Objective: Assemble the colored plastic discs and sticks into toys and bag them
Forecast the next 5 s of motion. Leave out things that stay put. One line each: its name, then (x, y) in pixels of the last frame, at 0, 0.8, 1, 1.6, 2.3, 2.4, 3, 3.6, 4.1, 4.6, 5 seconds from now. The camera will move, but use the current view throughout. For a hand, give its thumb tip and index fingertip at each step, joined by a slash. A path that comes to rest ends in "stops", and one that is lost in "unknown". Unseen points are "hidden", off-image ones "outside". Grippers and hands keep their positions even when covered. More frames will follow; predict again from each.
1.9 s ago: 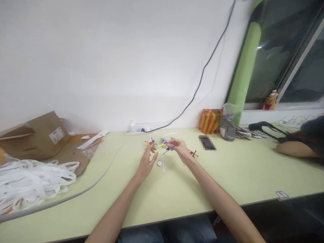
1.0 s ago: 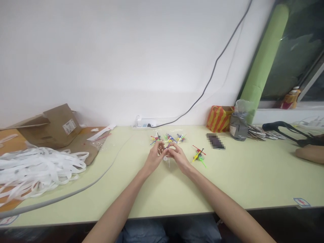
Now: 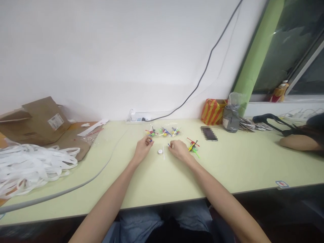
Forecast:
blue plastic arrow stick: (169, 146) (170, 153) (169, 154) (166, 154) stops
blue plastic disc: (149, 141) (159, 147) stops
red plastic arrow stick: (193, 142) (193, 142) (193, 142) (193, 142) (193, 142) (193, 142) (190, 140) (186, 124) (168, 139) hidden hidden
red plastic disc: (192, 143) (192, 143) (192, 143) (192, 143) (192, 143) (192, 143) (189, 135) (184, 126) (167, 141) (153, 138) (152, 136)
left hand: (154, 141)/(153, 141) (160, 146)/(160, 146) (160, 146)/(161, 147) (159, 156)/(161, 144) (159, 157)/(161, 144) (158, 157)/(160, 144) (165, 146)/(169, 141) (163, 145)/(163, 136) (166, 146)/(166, 146) (151, 138)/(154, 141) (153, 138)/(154, 141)
right hand: (171, 148)/(172, 150) (172, 154)/(170, 153) (170, 154)/(169, 154) (167, 153)/(167, 154) (167, 150)/(165, 149) (170, 146)/(168, 146) (189, 143)/(190, 144) (184, 126)/(183, 126) (167, 140)/(168, 144) (198, 121)/(199, 122) (206, 126)/(206, 127)

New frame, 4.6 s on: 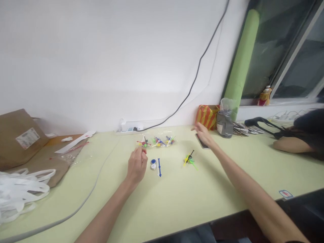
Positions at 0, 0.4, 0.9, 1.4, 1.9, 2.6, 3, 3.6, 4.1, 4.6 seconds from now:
red plastic arrow stick: hidden hidden hidden (170, 157) (170, 158) (169, 160) (170, 168) (165, 164) (164, 167) (161, 166)
red plastic disc: (145, 152) (144, 149) (147, 152) (149, 154) (151, 157) (153, 173) stops
left hand: (143, 153)/(146, 155) (145, 152)/(147, 156) (146, 152)/(147, 155) (150, 156)/(152, 153) (152, 158)/(154, 156) (153, 175)/(154, 171) (153, 174)/(150, 177) (152, 175)/(153, 179) (145, 157)/(146, 159) (144, 159)/(145, 161)
right hand: (194, 129)/(194, 130) (202, 133)/(202, 134) (203, 130)/(204, 133) (168, 151)/(171, 155) (169, 157)/(172, 163) (167, 161)/(169, 164) (172, 166)/(169, 167) (169, 164)/(169, 168) (166, 166)/(165, 166) (163, 166)/(162, 165)

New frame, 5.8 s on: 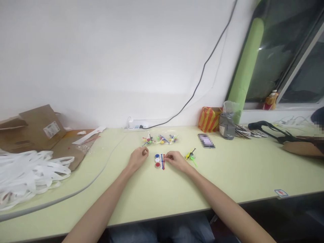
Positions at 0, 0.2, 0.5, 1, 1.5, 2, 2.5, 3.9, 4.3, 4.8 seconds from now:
yellow plastic arrow stick: (188, 156) (188, 156) (186, 155) (183, 154) (183, 151) (176, 142) (164, 154) (169, 161) (169, 161) (163, 163)
yellow plastic disc: (188, 156) (188, 156) (187, 155) (186, 154) (185, 152) (179, 142) (163, 156) (149, 145) (151, 145) (152, 145)
left hand: (147, 152)/(148, 154) (145, 151)/(146, 152) (144, 152)/(143, 152) (141, 152)/(140, 154) (140, 152)/(139, 154) (144, 151)/(144, 154) (164, 157)/(166, 151) (149, 147)/(149, 145) (151, 147)/(152, 145) (154, 148)/(155, 144)
right hand: (165, 159)/(164, 161) (166, 156)/(165, 159) (179, 148)/(176, 149) (185, 156)/(184, 155) (188, 154)/(185, 152) (179, 144)/(179, 145) (163, 159)/(164, 157) (175, 159)/(170, 161) (169, 157)/(167, 159) (162, 159)/(161, 161)

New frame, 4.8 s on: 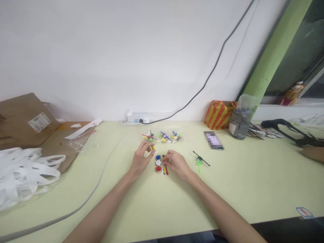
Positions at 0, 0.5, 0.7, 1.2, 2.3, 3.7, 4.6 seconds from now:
yellow plastic disc: (153, 148) (157, 152) (154, 153) (150, 151) (154, 153) (172, 157) (174, 160)
left hand: (154, 150)/(156, 146) (159, 153)/(159, 150) (157, 154)/(157, 151) (152, 153)/(153, 150) (156, 154)/(154, 151) (150, 154)/(154, 144) (148, 154)/(153, 143)
right hand: (163, 162)/(162, 164) (166, 159)/(164, 161) (166, 162)/(165, 162) (164, 162)/(163, 163) (163, 162)/(163, 163) (169, 158)/(167, 158) (168, 160)/(163, 161)

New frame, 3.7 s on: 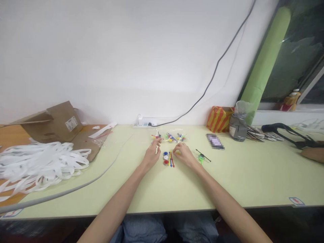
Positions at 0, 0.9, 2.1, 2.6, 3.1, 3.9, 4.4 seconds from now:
black plastic arrow stick: (203, 155) (203, 155) (196, 140) (168, 146) (177, 149) (181, 157) (178, 161)
black plastic disc: (202, 156) (202, 156) hidden (165, 149) (162, 145) (159, 145) (159, 145)
left hand: (159, 149)/(162, 140) (157, 149)/(161, 139) (157, 149)/(162, 139) (169, 151)/(170, 146) (164, 147)/(165, 151) (162, 146)/(162, 147) (162, 145)/(161, 147)
right hand: (174, 153)/(173, 154) (173, 155)/(169, 156) (197, 141)/(197, 143) (168, 145)/(168, 147) (175, 143)/(176, 146) (174, 148)/(178, 154) (179, 160)/(178, 159)

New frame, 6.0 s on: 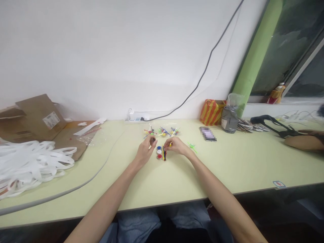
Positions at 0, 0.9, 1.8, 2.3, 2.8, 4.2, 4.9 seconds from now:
black plastic disc: (152, 140) (173, 152) (171, 151) (172, 151) (170, 150) hidden (168, 149)
green arrow and disc spinner: (192, 146) (192, 146) (192, 146) hidden hidden (161, 140) (159, 144)
left hand: (157, 141)/(156, 141) (156, 141)/(158, 136) (155, 141)/(156, 135) (150, 151)/(155, 152) (151, 151)/(156, 152) (162, 144)/(164, 136) (160, 149)/(160, 150)
right hand: (165, 149)/(164, 149) (177, 154)/(176, 154) (168, 149)/(166, 150) (175, 154)/(173, 144) (171, 153)/(170, 147) (163, 139)/(164, 140) (162, 148)/(159, 146)

